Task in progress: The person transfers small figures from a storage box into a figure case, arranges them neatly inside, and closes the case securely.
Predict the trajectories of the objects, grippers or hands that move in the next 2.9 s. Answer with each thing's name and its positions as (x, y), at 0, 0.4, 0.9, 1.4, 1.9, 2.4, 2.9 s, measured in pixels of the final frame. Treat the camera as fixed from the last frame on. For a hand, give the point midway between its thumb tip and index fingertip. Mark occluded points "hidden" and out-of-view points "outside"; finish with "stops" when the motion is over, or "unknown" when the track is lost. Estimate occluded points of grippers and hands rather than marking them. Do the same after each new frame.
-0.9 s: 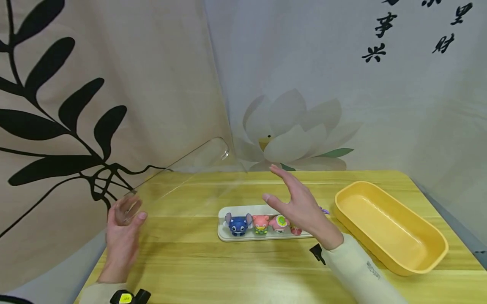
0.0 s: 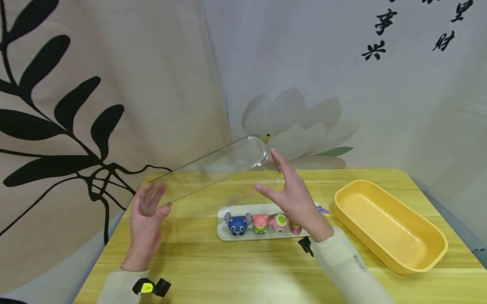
clear plastic case lid: (213, 179) (224, 178) (239, 177) (256, 182) (269, 188) (275, 192) (274, 197)
left hand: (158, 194) (167, 189) (185, 182) (203, 182) (216, 185) (224, 188) (225, 192)
right hand: (259, 168) (271, 168) (289, 173) (305, 182) (316, 189) (321, 193) (317, 199)

